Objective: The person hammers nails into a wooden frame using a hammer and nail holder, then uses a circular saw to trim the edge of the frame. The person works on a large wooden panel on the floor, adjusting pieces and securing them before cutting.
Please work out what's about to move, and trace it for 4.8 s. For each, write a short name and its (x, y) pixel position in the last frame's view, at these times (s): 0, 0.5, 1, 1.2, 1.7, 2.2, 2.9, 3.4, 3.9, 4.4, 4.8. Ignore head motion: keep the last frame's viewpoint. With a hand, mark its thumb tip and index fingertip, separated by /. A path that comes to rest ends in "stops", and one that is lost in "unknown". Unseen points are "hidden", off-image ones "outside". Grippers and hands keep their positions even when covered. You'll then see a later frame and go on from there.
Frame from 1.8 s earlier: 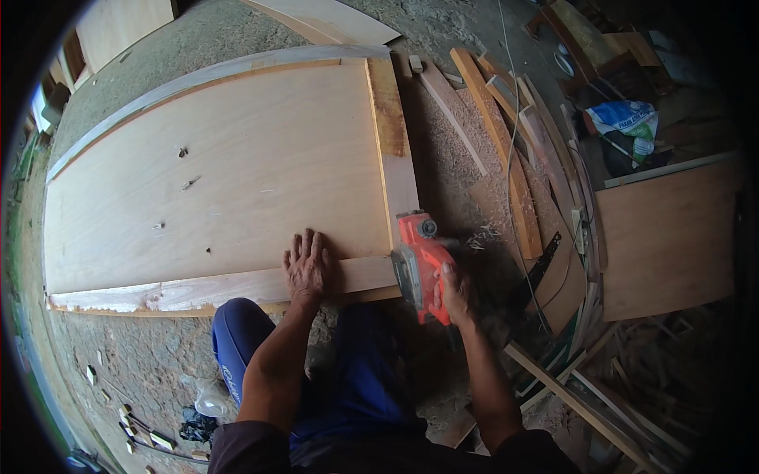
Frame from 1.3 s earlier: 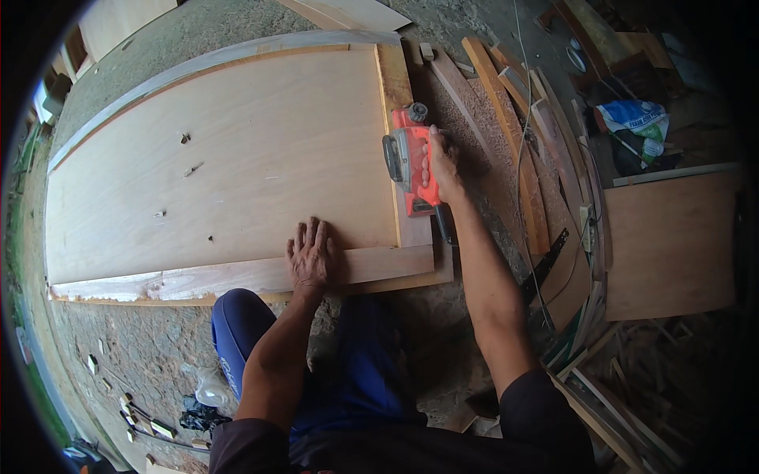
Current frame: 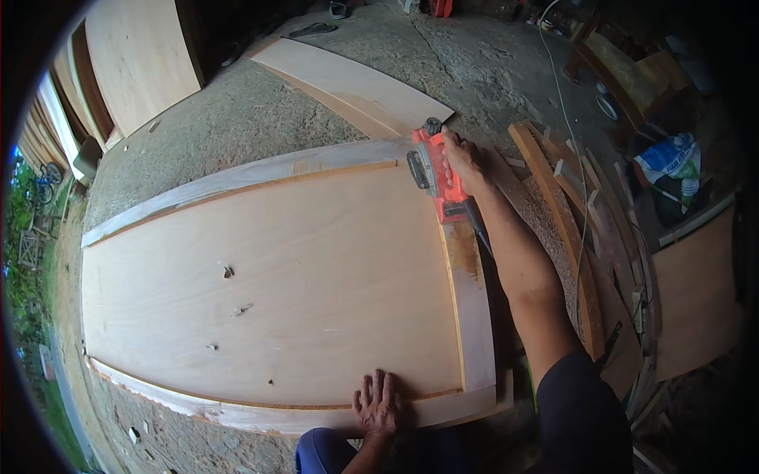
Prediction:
red electric planer: (436, 172) (446, 233) (435, 165) (439, 195) (464, 294) (443, 163) (487, 345) (453, 192) (457, 199) (453, 244) (435, 161)
right hand: (445, 130)/(444, 156) (457, 201)/(452, 221) (442, 128)/(438, 154) (448, 159)/(444, 186) (479, 281)/(471, 286) (448, 125)/(447, 146) (504, 351)/(497, 354) (465, 160)/(460, 183) (469, 164)/(467, 191) (470, 211)/(459, 229) (442, 121)/(444, 145)

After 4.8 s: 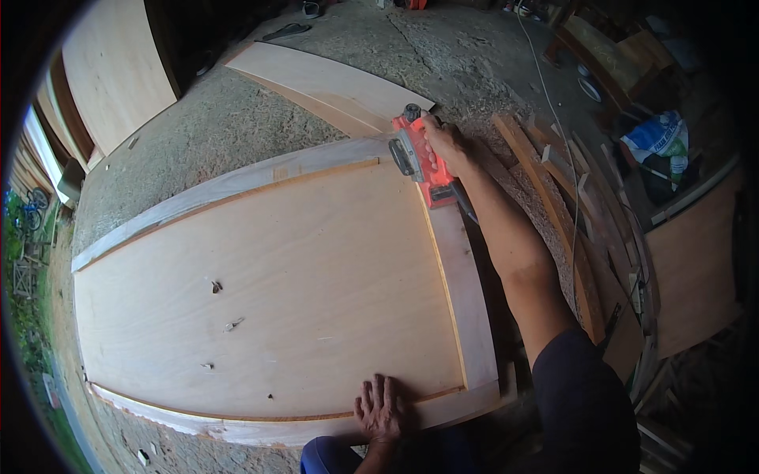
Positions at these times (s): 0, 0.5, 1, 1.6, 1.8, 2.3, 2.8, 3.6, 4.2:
red electric planer: (419, 156) (461, 281) (481, 398) (560, 454) (571, 461) (592, 458) (523, 461) (536, 448) (548, 410)
left hand: (399, 398)/(385, 377) (390, 388)/(380, 368) (390, 384)/(380, 365) (484, 394)/(490, 368) (497, 431)/(511, 405) (469, 437)/(479, 424) (497, 333)/(502, 306) (490, 358)/(496, 335) outside
right hand: (424, 115)/(427, 139) (474, 252)/(467, 269) (496, 407)/(489, 403) (597, 472)/(578, 455) outside/(591, 463) outside/(598, 468) outside outside (546, 436)/(544, 425)

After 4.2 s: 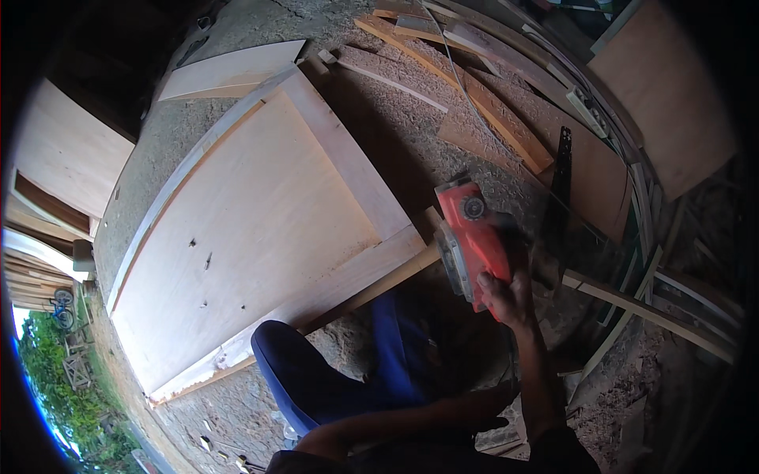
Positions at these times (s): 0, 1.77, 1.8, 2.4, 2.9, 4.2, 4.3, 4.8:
red electric planer: (473, 243) (399, 251) (401, 256) (371, 209) (388, 236) (342, 142) (352, 160) (448, 198)
left hand: (507, 422)/(519, 391) (347, 261)/(334, 247) (347, 260)/(334, 247) (348, 259)/(335, 246) (350, 259)/(336, 245) (354, 270)/(341, 253) (350, 266)/(338, 250) (349, 261)/(330, 243)
right hand: (481, 275)/(483, 265) (407, 237)/(413, 248) (413, 251)/(420, 261) (374, 188)/(379, 206) (397, 230)/(397, 228) (334, 115)/(351, 138) (347, 135)/(364, 159) (508, 169)/(475, 185)

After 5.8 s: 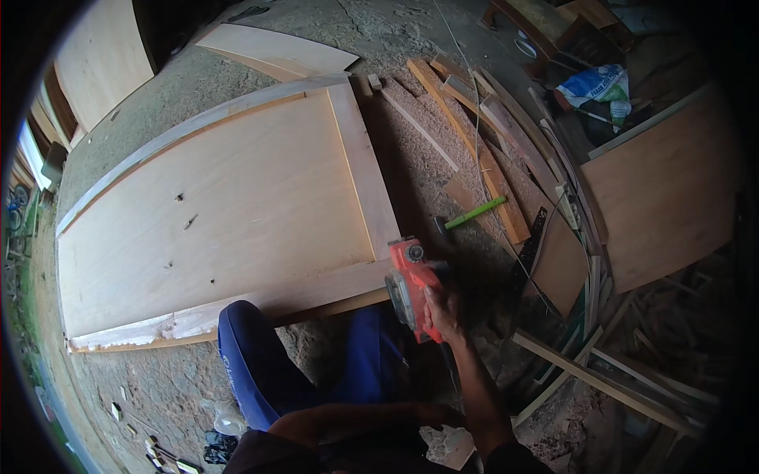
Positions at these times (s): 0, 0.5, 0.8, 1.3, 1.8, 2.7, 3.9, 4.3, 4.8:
red electric planer: (416, 288) (400, 251) (378, 187) (344, 103) (380, 73) (559, 426) (505, 430) (529, 427) (529, 427)
large framed wooden panel: (231, 204) (231, 204) (231, 204) (231, 204) (231, 204) (231, 204) (231, 204) (216, 206) (233, 205)
left hand: (463, 422)/(474, 420) (450, 398)/(465, 395) (428, 334)/(437, 338) (395, 256)/(395, 240) (390, 255)/(389, 225) (341, 277)/(351, 248) (355, 232)/(353, 217) (382, 225)/(384, 222) (394, 233)/(385, 233)
right hand: (427, 288)/(423, 299) (411, 250)/(406, 245) (384, 176)/(383, 182) (346, 84)/(348, 100) (362, 85)/(373, 75) (564, 433)/(554, 434) (532, 433)/(528, 429) (519, 384)/(531, 377) (463, 229)/(466, 219)

